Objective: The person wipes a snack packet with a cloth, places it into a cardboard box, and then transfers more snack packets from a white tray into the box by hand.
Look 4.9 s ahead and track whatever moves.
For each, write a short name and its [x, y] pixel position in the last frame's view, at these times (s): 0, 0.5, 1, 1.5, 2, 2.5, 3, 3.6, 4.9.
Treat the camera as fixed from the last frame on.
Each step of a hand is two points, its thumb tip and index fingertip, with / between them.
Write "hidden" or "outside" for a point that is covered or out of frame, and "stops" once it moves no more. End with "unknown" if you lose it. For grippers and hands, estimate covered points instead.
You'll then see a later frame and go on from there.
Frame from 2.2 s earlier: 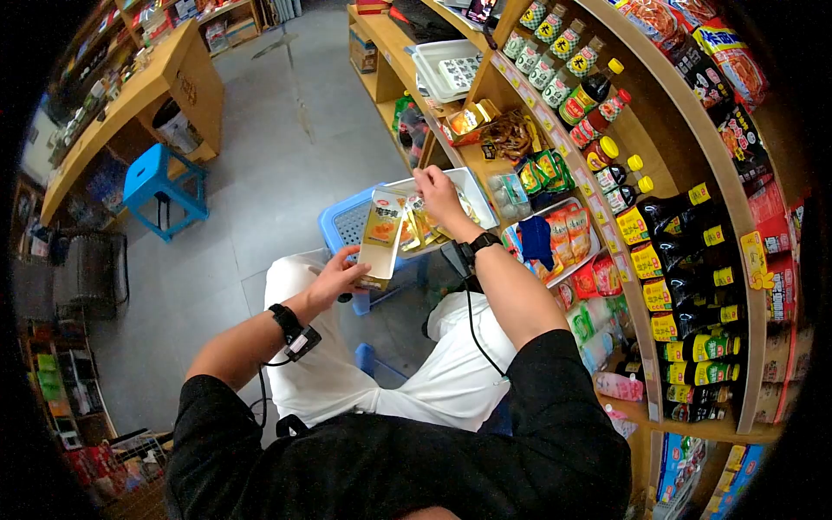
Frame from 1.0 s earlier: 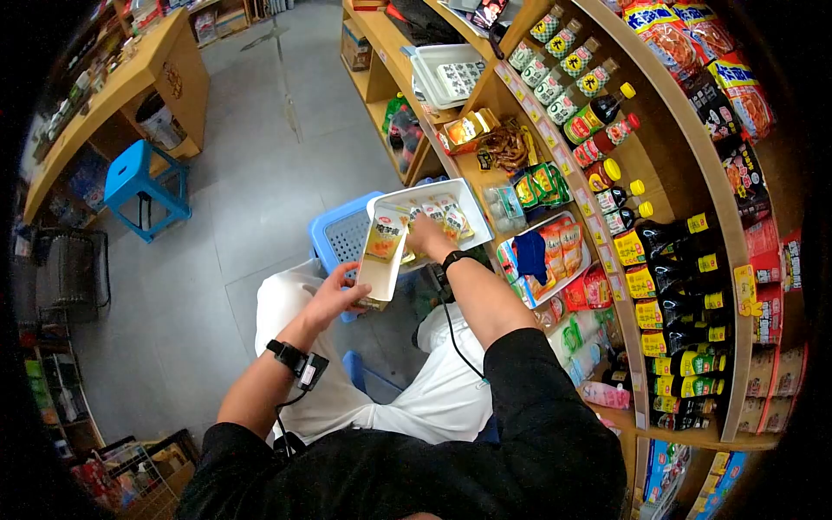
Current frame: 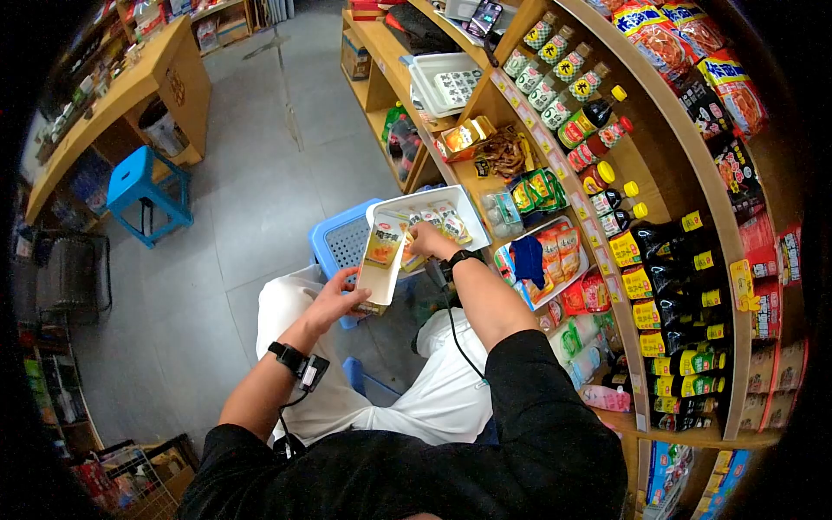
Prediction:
yellow and white snack packet: [412, 247] [418, 239] [421, 221] [432, 213] [424, 203] [431, 188] [411, 193] [392, 215] [386, 240]
right hand: [409, 246]/[411, 241] [419, 223]/[421, 231] [422, 203]/[430, 218] [429, 205]/[426, 206] [422, 201]/[423, 196] [437, 179]/[432, 178] [416, 185]/[413, 177] [397, 205]/[401, 194] [392, 227]/[400, 210]

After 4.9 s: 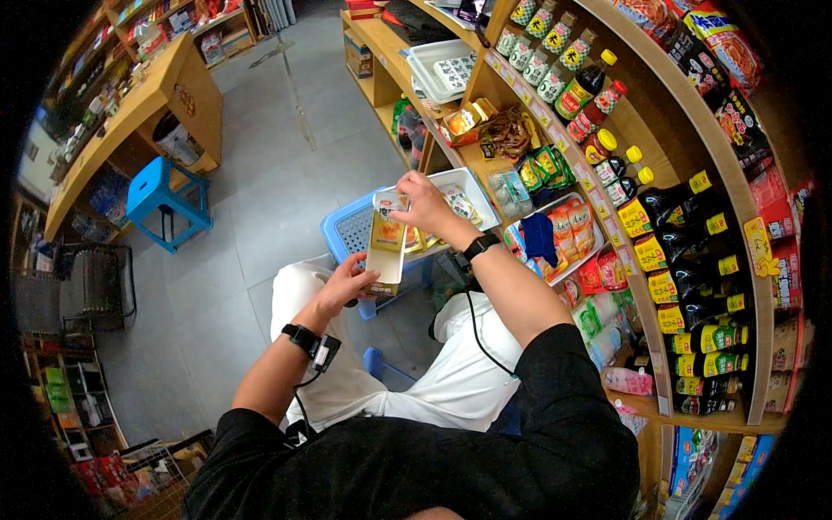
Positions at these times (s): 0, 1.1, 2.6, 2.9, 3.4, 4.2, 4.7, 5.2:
yellow and white snack packet: hidden hidden hidden hidden hidden [438, 187] [443, 169] [433, 183]
right hand: [394, 208]/[401, 192] [387, 206]/[399, 186] [407, 222]/[416, 217] [396, 220]/[401, 211] [396, 219]/[401, 208] [445, 180]/[448, 181] [453, 166]/[453, 154] [444, 178]/[451, 165]

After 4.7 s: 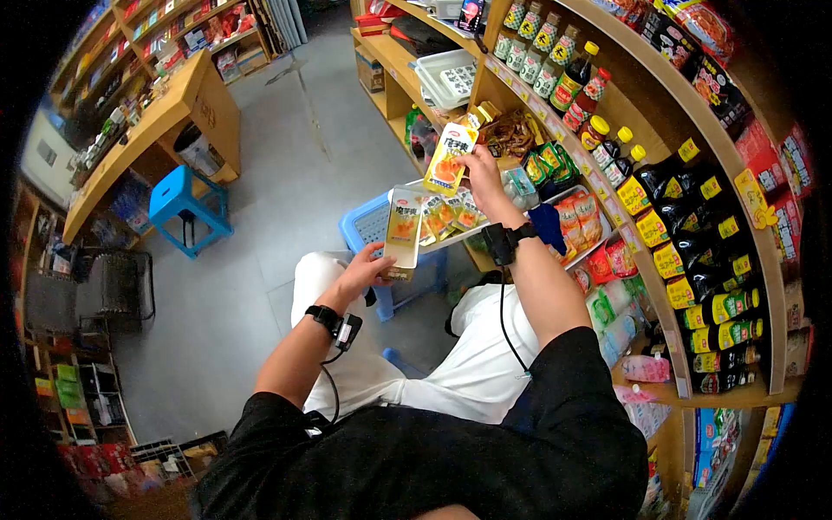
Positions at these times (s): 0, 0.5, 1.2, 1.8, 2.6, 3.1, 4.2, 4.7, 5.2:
open cardboard snack box: [402, 243] [402, 246] [405, 247] [404, 245] [402, 247] [402, 248] [393, 242] [378, 239] [372, 239]
yellow and white snack packet: [450, 159] [441, 172] [424, 170] [414, 187] [408, 211] [406, 219] [393, 213] [375, 211] [367, 211]
left hand: [394, 255]/[388, 243] [395, 255]/[389, 243] [396, 255]/[392, 245] [397, 252]/[393, 243] [395, 252]/[391, 242] [395, 252]/[393, 244] [383, 248]/[382, 239] [371, 244]/[368, 236] [364, 247]/[360, 237]
right hand: [458, 155]/[458, 145] [451, 167]/[457, 155] [431, 171]/[435, 154] [427, 174]/[429, 158] [420, 184]/[424, 183] [418, 193]/[422, 190] [436, 183]/[444, 187] [431, 207]/[440, 206] [419, 220]/[430, 212]

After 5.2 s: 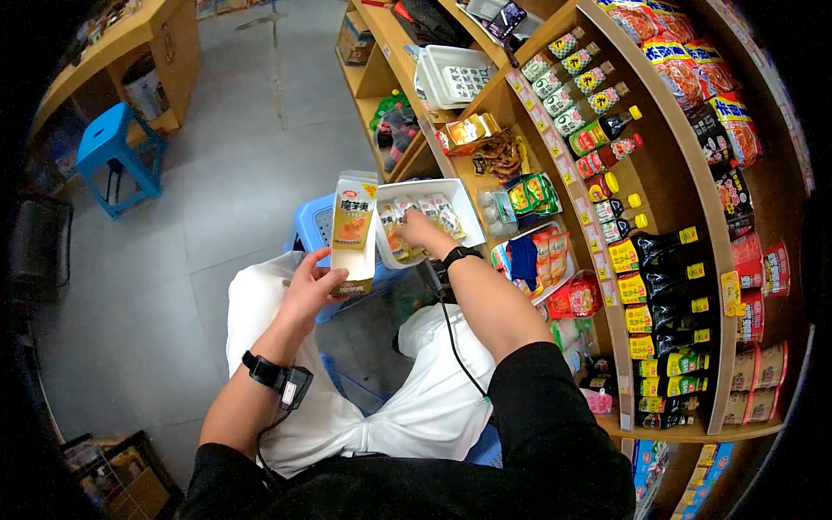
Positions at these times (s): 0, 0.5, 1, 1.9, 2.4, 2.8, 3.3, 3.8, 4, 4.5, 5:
open cardboard snack box: [352, 255] [352, 256] [353, 257] [378, 264] [379, 260] [377, 271] stops
yellow and white snack packet: [352, 217] [352, 219] [354, 221] [382, 229] [381, 226] [380, 238] [386, 234] [388, 246] [387, 246] hidden hidden
yellow and white snack packet: hidden hidden [386, 220] [426, 207] [439, 188] [442, 181] [434, 177] [414, 188] [411, 187] [396, 212] [389, 225]
left hand: [345, 266]/[333, 247] [345, 267]/[334, 249] [345, 267]/[336, 253] [371, 274]/[357, 256] [374, 274]/[357, 252] [373, 275]/[363, 256] stops
right hand: [393, 229]/[405, 221] [386, 231]/[403, 216] [389, 233]/[391, 223] [430, 200]/[428, 196] [449, 178]/[447, 170] [468, 166]/[467, 167] [447, 169]/[445, 162] [426, 178]/[430, 181] [422, 180]/[426, 185] [409, 204]/[417, 193] [403, 212]/[412, 196]

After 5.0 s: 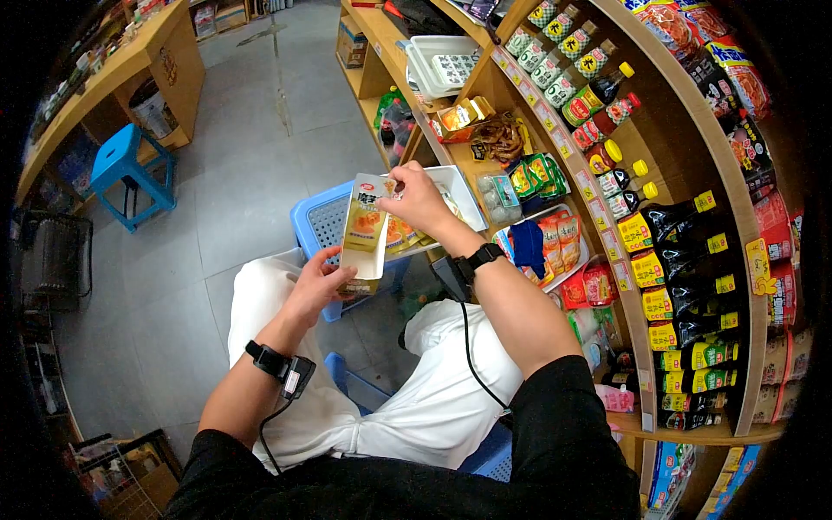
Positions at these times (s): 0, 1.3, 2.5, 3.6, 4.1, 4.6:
open cardboard snack box: [363, 256] [362, 256] [353, 248] [329, 245] stops
yellow and white snack packet: [368, 213] [365, 220] [353, 214] [325, 211] [328, 211] [333, 215]
left hand: [354, 264]/[346, 247] [354, 263]/[346, 248] [345, 258]/[337, 243] [318, 253]/[314, 241] [320, 254]/[313, 241] [327, 256]/[319, 242]
right hand: [380, 198]/[390, 182] [384, 177]/[393, 182] [421, 205]/[432, 202] [384, 222]/[394, 210] [389, 223]/[392, 215] [390, 212]/[394, 206]

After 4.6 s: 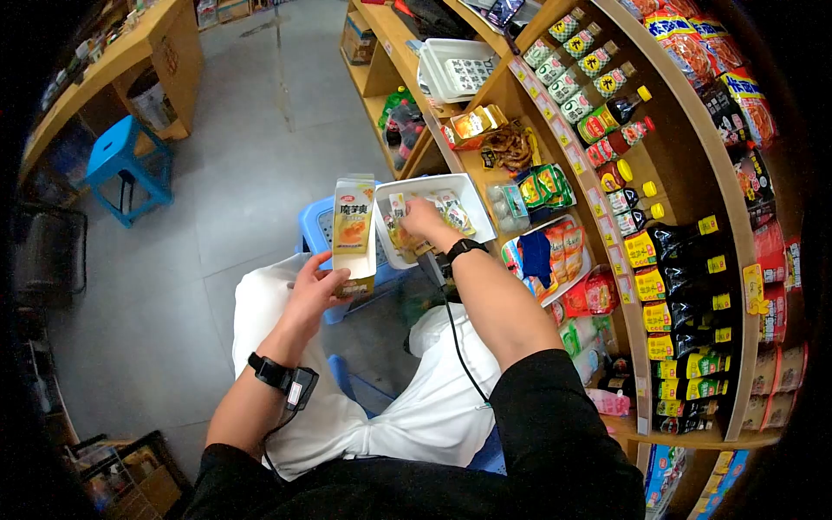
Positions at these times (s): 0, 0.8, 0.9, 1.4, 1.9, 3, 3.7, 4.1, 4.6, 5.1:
open cardboard snack box: [354, 256] [380, 263] [379, 261] [381, 263] [381, 262] [380, 267] [378, 266] [370, 260] [360, 258] [356, 256]
yellow and white snack packet: [352, 224] [383, 227] [382, 227] [384, 241] hidden hidden hidden hidden hidden hidden
yellow and white snack packet: [400, 221] [458, 165] [446, 169] [405, 187] [394, 208] [388, 233] [383, 233] [374, 228] [362, 225] [356, 222]
left hand: [347, 267]/[335, 250] [371, 271]/[360, 253] [369, 272]/[358, 254] [375, 273]/[364, 254] [376, 274]/[365, 255] [377, 274]/[366, 256] [372, 273]/[363, 256] [366, 268]/[356, 253] [353, 266]/[345, 252] [347, 265]/[341, 249]
right hand: [402, 218]/[406, 213] [479, 158]/[475, 152] [466, 160]/[465, 147] [418, 179]/[420, 171] [409, 198]/[422, 192] [408, 195]/[415, 194] [441, 211]/[451, 206] [427, 223]/[436, 213] [406, 229]/[418, 214] [404, 236]/[410, 225]

